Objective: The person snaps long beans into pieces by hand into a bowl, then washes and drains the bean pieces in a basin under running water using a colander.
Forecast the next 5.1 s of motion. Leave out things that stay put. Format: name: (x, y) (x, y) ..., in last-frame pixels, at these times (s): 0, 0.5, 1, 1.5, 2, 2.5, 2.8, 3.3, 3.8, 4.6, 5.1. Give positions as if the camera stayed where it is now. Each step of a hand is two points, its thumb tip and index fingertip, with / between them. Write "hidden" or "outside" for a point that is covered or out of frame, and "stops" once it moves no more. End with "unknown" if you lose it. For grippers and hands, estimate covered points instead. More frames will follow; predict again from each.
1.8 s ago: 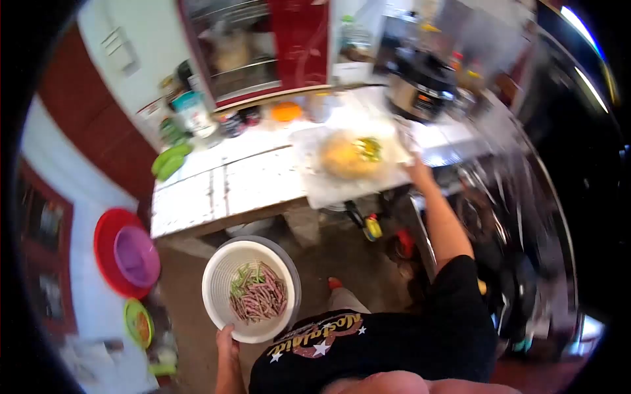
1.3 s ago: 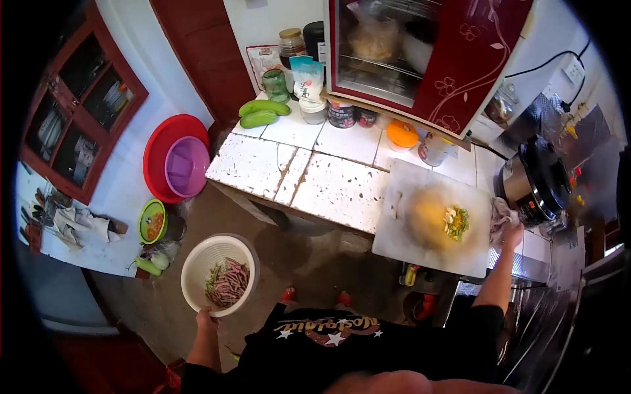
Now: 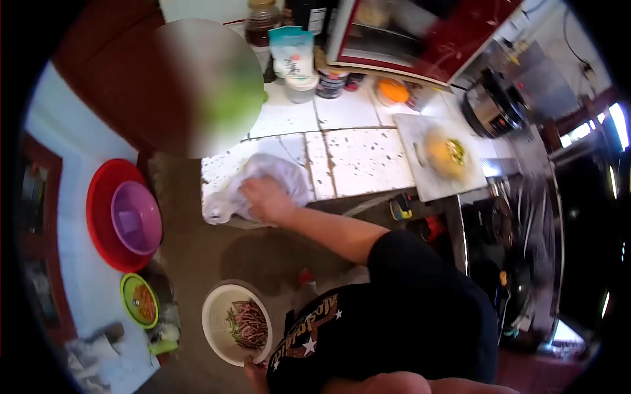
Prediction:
white plastic colander: (237, 325) (231, 299) (281, 275) (399, 309) (453, 371) (472, 369) (478, 362) (485, 355) (484, 355) (497, 357) (501, 358)
translucent plastic basin: (242, 317) (239, 295) (295, 275) (405, 313) (459, 376) (479, 374) (492, 373) (500, 342) (499, 339) (493, 348) (486, 352)
purple and green bean pieces: (247, 324) (243, 302) (281, 277) (389, 305) (446, 370) (465, 370) (471, 363) (475, 355) (474, 354) (487, 356) (495, 357)
pale wiping cloth: (258, 187) (387, 211) (308, 144) (293, 158) (293, 158) (293, 158) (293, 158) (293, 158) (293, 158) (293, 158) hidden
left hand: (249, 355)/(253, 357) (232, 329)/(231, 334) (263, 301)/(259, 299) (375, 308)/(374, 298) (443, 360)/(443, 359) (463, 360)/(460, 360) (474, 354)/(472, 350) (477, 365)/(475, 360) (477, 363)/(476, 358) (500, 355)/(503, 346) (512, 348)/(518, 340)
right hand: (252, 205)/(245, 191) (397, 214)/(400, 213) (326, 162)/(327, 153) (427, 347)/(424, 348) (448, 392)/(445, 391) (471, 390)/(467, 391) (485, 383)/(483, 385) (491, 355)/(489, 356) (495, 356)/(490, 357) (486, 363)/(484, 359) (483, 365)/(481, 361)

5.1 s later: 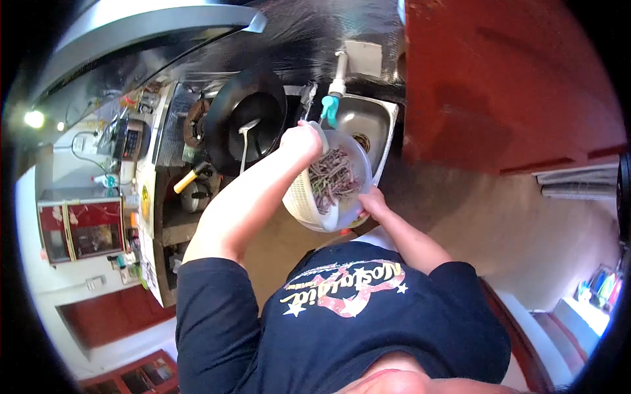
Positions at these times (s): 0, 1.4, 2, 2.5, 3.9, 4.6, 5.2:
white plastic colander: (314, 182) (326, 190) (331, 164) (356, 158) (311, 133) (323, 172) (364, 138)
translucent plastic basin: (337, 179) (347, 133) (350, 164) stops
purple and green bean pieces: (332, 178) (351, 136) (332, 135) (309, 134) stops
left hand: (308, 144)/(299, 125) (278, 201)/(273, 187) (303, 187)/(292, 177) (325, 178)/(324, 168) (304, 147)/(300, 143) (292, 180)/(288, 180) (330, 163)/(332, 156)
right hand: (359, 196)/(360, 190) (372, 157)/(373, 157) (338, 104)/(355, 91) (329, 112)/(330, 100) (332, 109)/(332, 102) (333, 111)/(331, 100) (329, 112)/(327, 101)

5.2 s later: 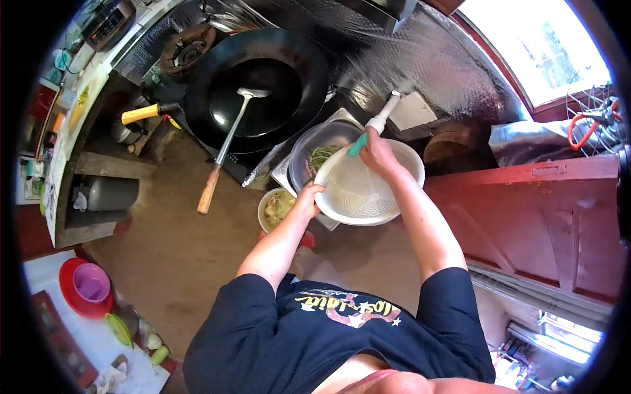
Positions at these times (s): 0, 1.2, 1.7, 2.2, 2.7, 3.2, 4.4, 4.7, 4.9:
white plastic colander: (369, 183) (342, 154) (347, 161) (344, 155) (339, 152) (325, 164) (329, 188) (320, 197) (312, 208)
left hand: (324, 188)/(325, 180) (316, 167)/(312, 158) (311, 172)/(309, 169) (306, 164)/(305, 162) (316, 163)/(314, 164) (357, 174)/(347, 176) (334, 195)/(327, 203) (307, 205)/(305, 211) (285, 219)/(287, 222)
right hand: (364, 147)/(368, 134) (377, 168)/(377, 174) (376, 185)/(377, 183) (374, 180)/(375, 179) (357, 175)/(356, 174) (342, 194)/(340, 190) (379, 158)/(374, 135) (375, 158)/(365, 141) (373, 157)/(363, 139)

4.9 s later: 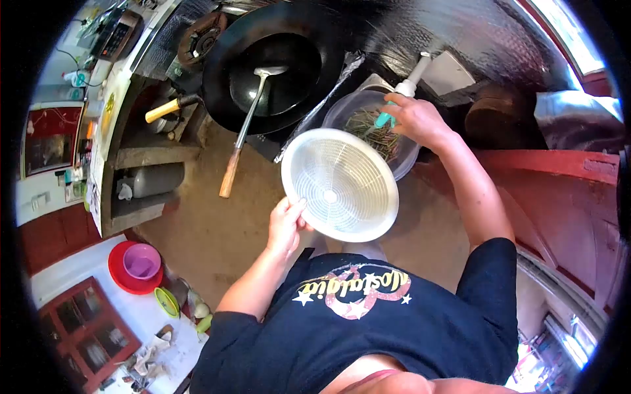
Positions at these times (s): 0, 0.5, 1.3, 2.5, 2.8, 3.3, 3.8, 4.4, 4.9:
white plastic colander: (339, 185) (290, 227) (321, 186) stops
left hand: (302, 201)/(305, 204) (262, 246)/(264, 245) (294, 214)/(287, 213) (203, 304)/(204, 303) (222, 299)/(223, 299) (241, 297)/(242, 297) (245, 299)/(247, 298) (259, 309)/(260, 308) (256, 299)/(259, 298)
right hand: (399, 129)/(386, 110) (391, 124)/(384, 106) (389, 118)/(380, 96) (320, 237)/(327, 229) (350, 245)/(357, 240) (399, 120)/(386, 104) (422, 133)/(425, 126) (357, 156)/(353, 146) (405, 141)/(409, 129)

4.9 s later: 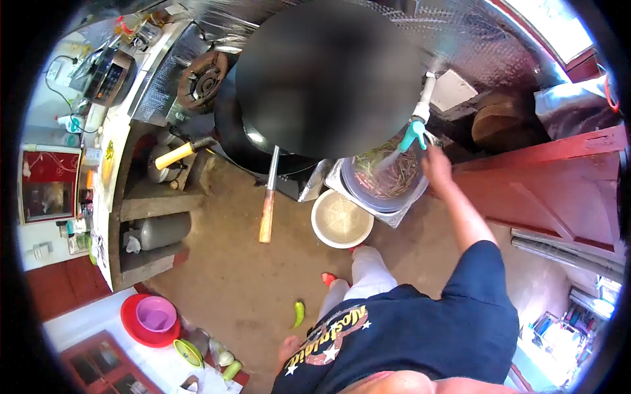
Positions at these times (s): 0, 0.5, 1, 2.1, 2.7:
left hand: (297, 340)/(298, 338) (294, 328)/(296, 327) (291, 334)/(293, 333) (276, 343)/(278, 345) (199, 356)/(209, 358)
right hand: (424, 160)/(426, 148) (427, 142)/(411, 133) (424, 144)/(414, 139) (413, 111)/(412, 115) (170, 286)/(168, 277)

